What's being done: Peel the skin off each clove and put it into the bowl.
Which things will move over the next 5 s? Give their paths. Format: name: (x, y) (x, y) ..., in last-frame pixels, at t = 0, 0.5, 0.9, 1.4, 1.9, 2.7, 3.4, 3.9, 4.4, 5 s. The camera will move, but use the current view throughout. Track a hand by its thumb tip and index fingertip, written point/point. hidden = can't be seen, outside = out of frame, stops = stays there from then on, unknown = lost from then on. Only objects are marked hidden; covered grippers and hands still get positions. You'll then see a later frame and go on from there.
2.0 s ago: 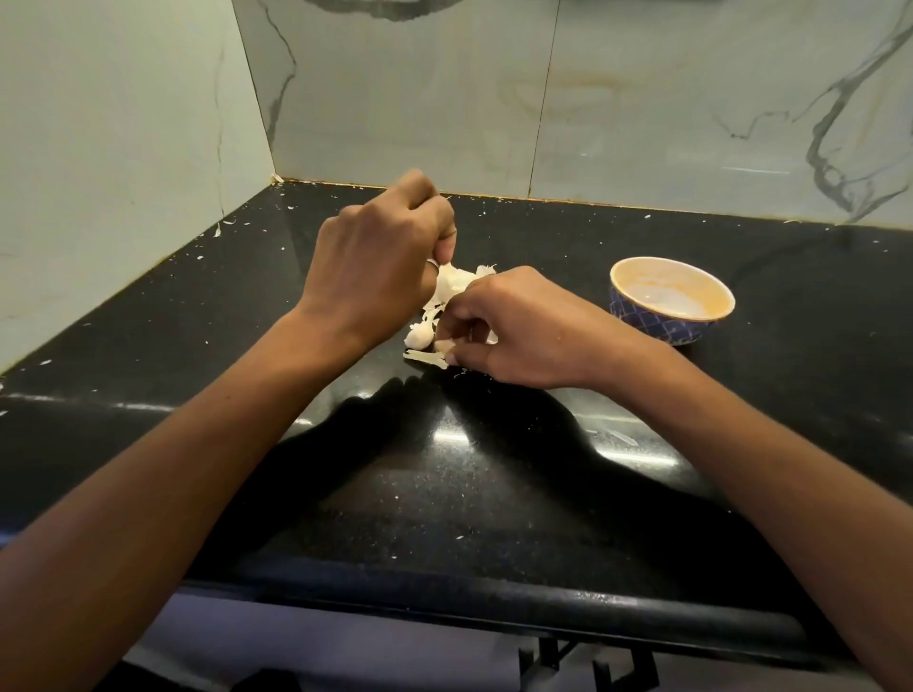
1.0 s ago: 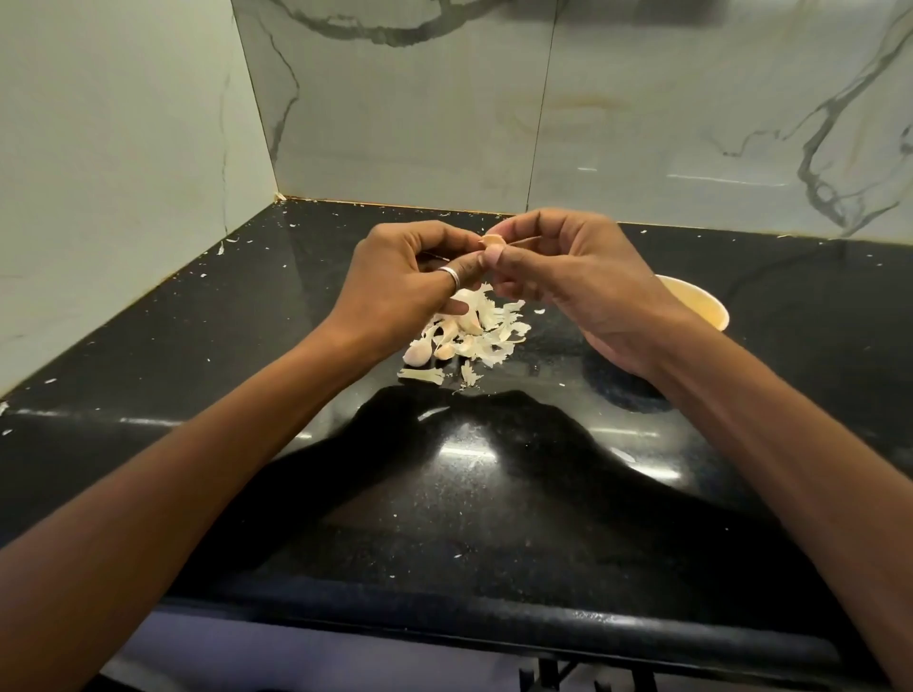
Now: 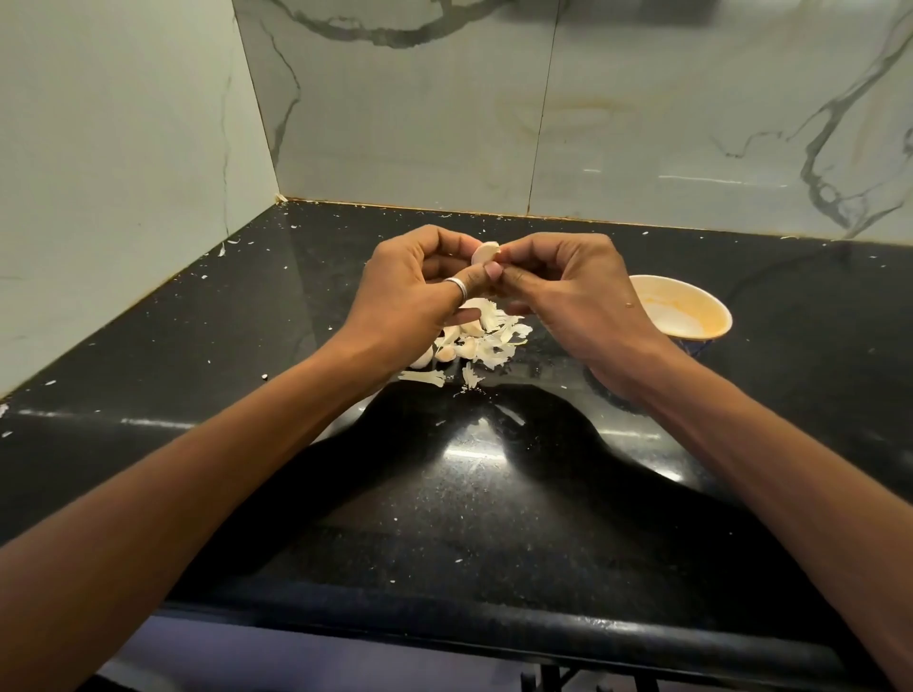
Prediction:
small garlic clove: (485, 254) (483, 269) (482, 276) (488, 284) (488, 272) (490, 274) (461, 253) (475, 258) (494, 273) (497, 284)
left hand: (495, 273)/(483, 256) (485, 291)/(476, 277) (487, 296)/(479, 280) (488, 303)/(490, 288) (487, 288)/(493, 278) (491, 288)/(494, 262) (461, 261)/(466, 239) (474, 270)/(479, 247) (490, 290)/(493, 269) (495, 296)/(499, 277)
right hand: (491, 269)/(485, 263) (500, 264)/(484, 277) (495, 271)/(479, 281) (503, 277)/(487, 294) (503, 276)/(498, 283) (507, 278)/(498, 287) (519, 268)/(511, 276) (523, 325)/(539, 341) (508, 265)/(505, 279) (503, 274)/(503, 286)

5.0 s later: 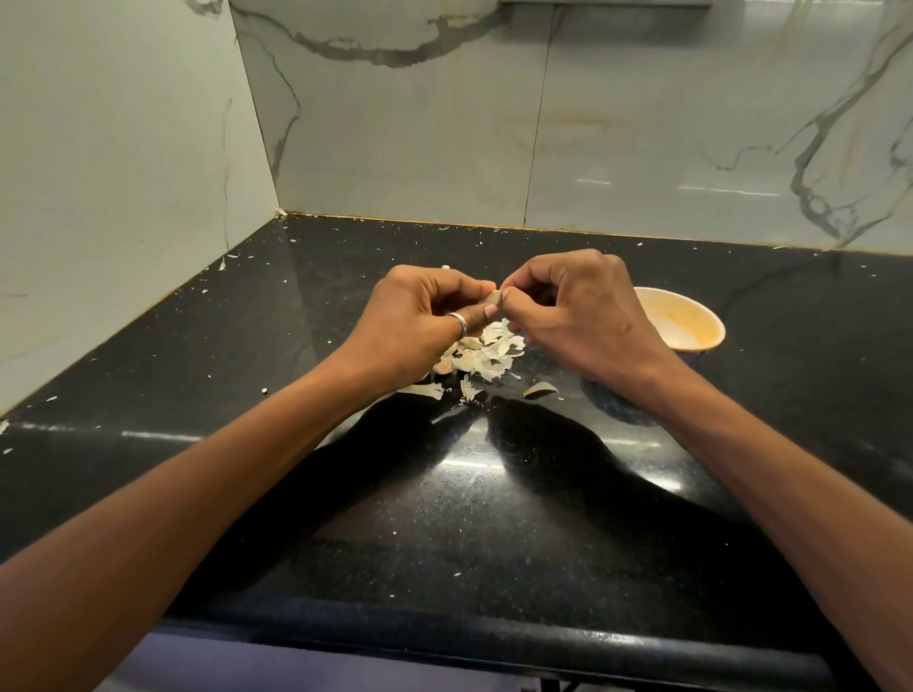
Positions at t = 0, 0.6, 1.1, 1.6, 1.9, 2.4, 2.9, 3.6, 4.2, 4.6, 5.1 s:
small garlic clove: (494, 298) (495, 282) (473, 267) (483, 266) (496, 283) (499, 290) (498, 305) stops
left hand: (491, 309)/(495, 290) (486, 302)/(498, 282) (471, 276)/(481, 261) (477, 274)/(491, 258) (490, 290)/(507, 271) (486, 298)/(498, 289) (496, 314)/(495, 297) (497, 311)/(497, 295) (497, 311)/(499, 291) (504, 317)/(503, 293) (498, 319)/(499, 292)
right hand: (499, 288)/(499, 300) (512, 280)/(508, 292) (514, 280)/(506, 290) (513, 278)/(520, 315) (498, 276)/(513, 287) (506, 273)/(506, 288) (502, 294)/(508, 306) (505, 287)/(510, 300) (511, 297)/(505, 317) stops

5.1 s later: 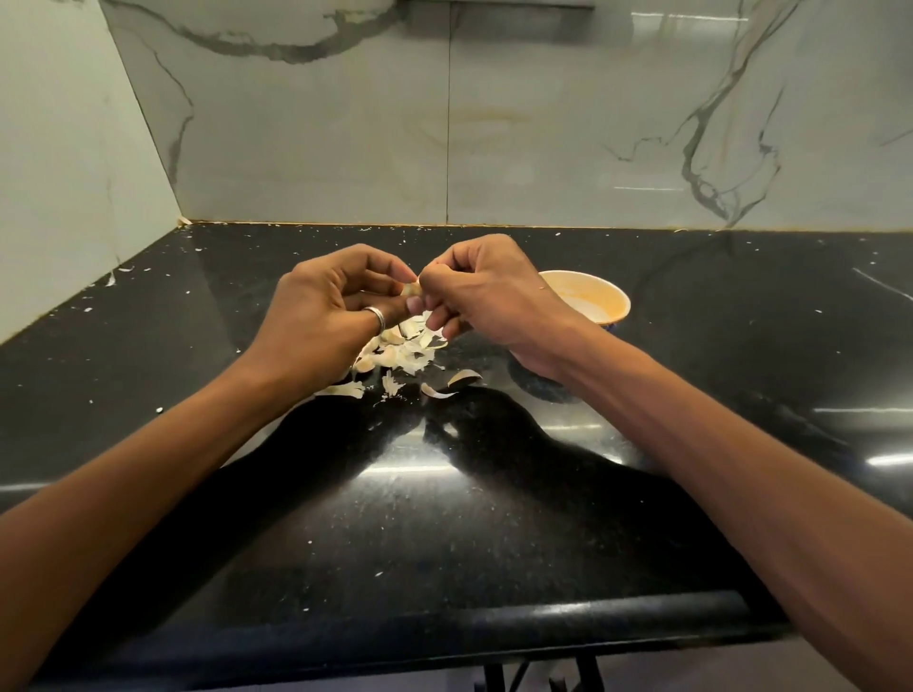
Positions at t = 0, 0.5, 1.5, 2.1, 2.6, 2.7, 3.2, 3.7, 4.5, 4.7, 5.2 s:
small garlic clove: (412, 291) (407, 279) (365, 251) (391, 270) (403, 276) (405, 278) (409, 286) (411, 294) (411, 292) (411, 291) (394, 267)
left hand: (413, 308)/(411, 281) (419, 294)/(407, 272) (369, 252)/(360, 241) (396, 280)/(389, 260) (407, 302)/(399, 269) (407, 302)/(406, 271) (408, 297)/(414, 274) (409, 303)/(419, 276) (416, 305)/(421, 276) (420, 311)/(419, 268) (400, 284)/(399, 255)
right hand: (425, 285)/(425, 301) (431, 274)/(431, 292) (448, 256)/(452, 286) (436, 248)/(447, 281) (420, 265)/(418, 282) (421, 264)/(419, 281) (412, 274)/(419, 289) (420, 275)/(425, 290) (419, 275)/(423, 292) (423, 276)/(424, 292) (428, 284)/(430, 296)

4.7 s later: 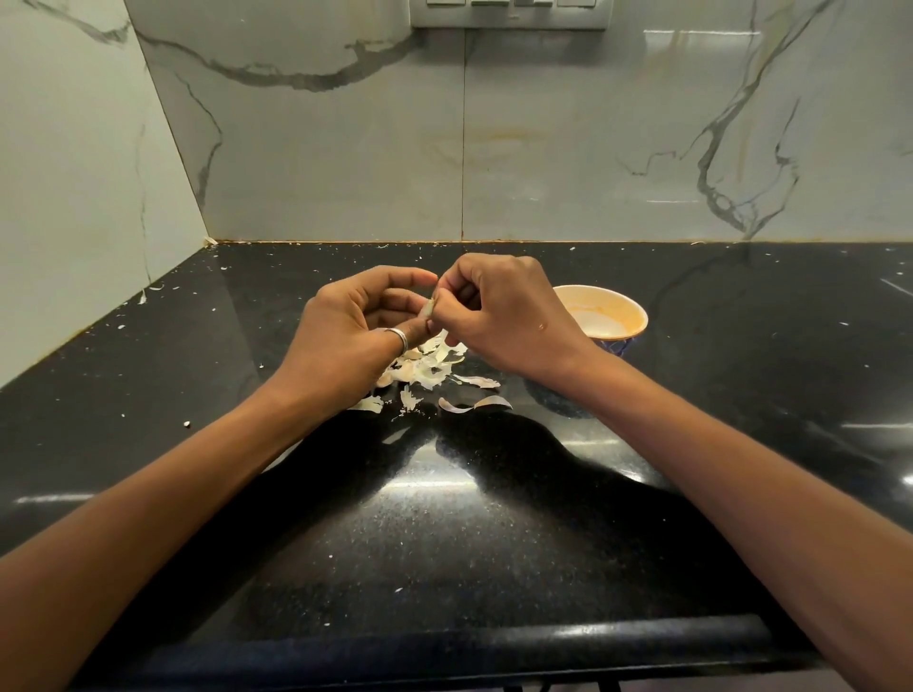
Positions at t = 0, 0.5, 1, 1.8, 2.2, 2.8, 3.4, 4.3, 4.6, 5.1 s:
small garlic clove: (428, 308) (412, 285) (397, 274) (418, 297) (421, 300) (423, 299) (432, 280) (425, 290) (431, 294) (448, 269)
left hand: (437, 328)/(437, 286) (418, 301)/(416, 273) (406, 280)/(399, 263) (430, 317)/(426, 280) (433, 316)/(420, 290) (434, 316)/(420, 290) (428, 306)/(429, 278) (400, 302)/(411, 308) (378, 282)/(387, 291) (429, 321)/(439, 332)
right hand: (440, 293)/(441, 309) (445, 300)/(447, 313) (443, 304)/(456, 318) (428, 306)/(449, 309) (417, 300)/(428, 293) (456, 276)/(446, 281) (432, 281)/(432, 277) (430, 294)/(426, 290) (436, 293)/(429, 293) (447, 265)/(444, 267)

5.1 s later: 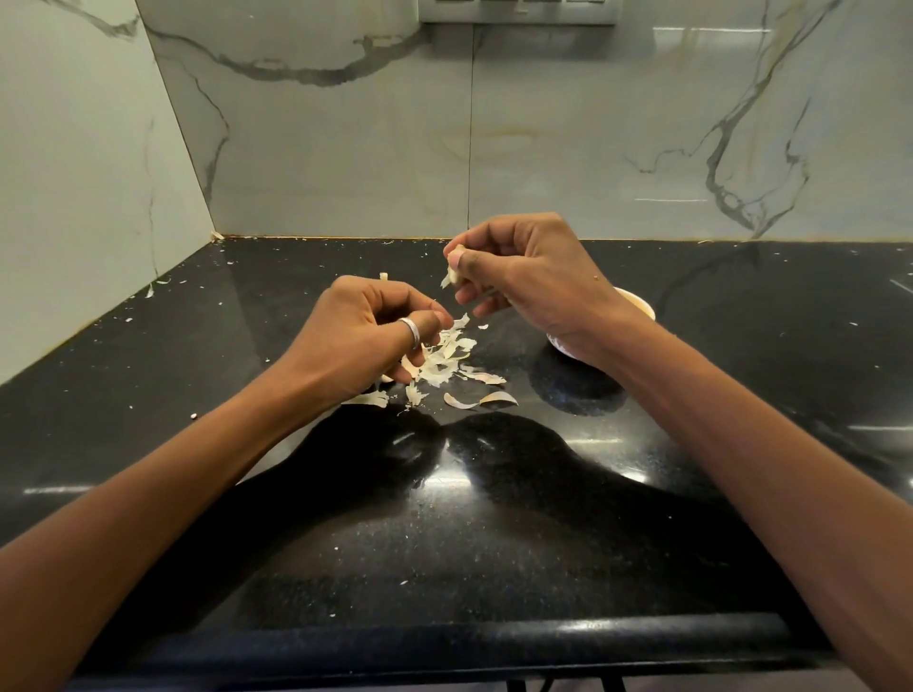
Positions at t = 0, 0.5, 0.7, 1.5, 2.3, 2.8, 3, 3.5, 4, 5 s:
small garlic clove: (455, 264) (443, 274) (442, 274) (435, 291) (431, 290) (434, 286) (434, 283) (432, 287) (427, 298) (430, 300)
left hand: (436, 316)/(445, 327) (431, 291)/(433, 285) (427, 288)/(431, 289) (417, 299)/(419, 314) (419, 296)/(418, 305) (382, 263)/(384, 289) (405, 284)/(411, 277) (420, 283)/(422, 281) (408, 290)/(412, 295) (413, 294)/(420, 297)
right hand: (454, 260)/(451, 262) (443, 274)/(441, 271) (441, 276)/(438, 271) (442, 292)/(432, 287) (437, 290)/(425, 280) (442, 290)/(425, 277) (438, 301)/(423, 280) (422, 304)/(438, 291) (425, 315)/(431, 300) (436, 310)/(436, 302)

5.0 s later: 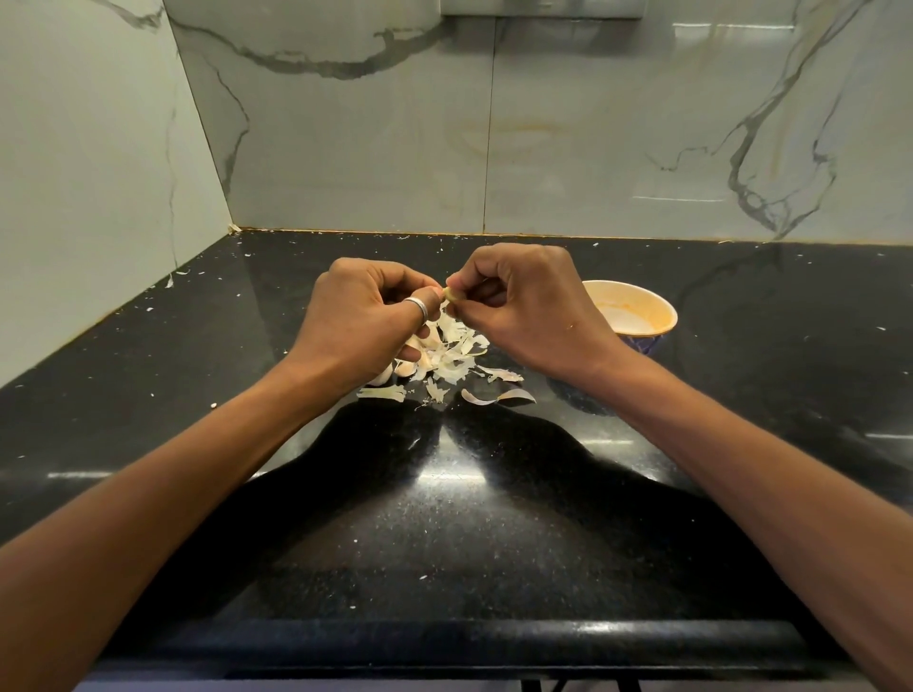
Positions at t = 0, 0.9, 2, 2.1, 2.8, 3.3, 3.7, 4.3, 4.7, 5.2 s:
small garlic clove: (449, 295) (461, 273) (457, 285) (457, 285) (462, 278) (529, 239) hidden hidden hidden hidden
left hand: (433, 289)/(440, 292) (406, 276)/(421, 287) (445, 283)/(441, 281) (450, 286)/(445, 280) (445, 285)/(448, 277) (450, 286)/(441, 279) (433, 306)/(406, 308) (413, 296)/(418, 287) (392, 270)/(389, 277) (399, 276)/(396, 278)
right hand: (456, 305)/(455, 297) (461, 291)/(463, 262) (463, 296)/(452, 272) (466, 296)/(450, 273) (455, 294)/(444, 271) (529, 248)/(522, 233) (611, 287)/(600, 292) (609, 256)/(582, 260) (440, 330)/(427, 325) (404, 377)/(391, 367)

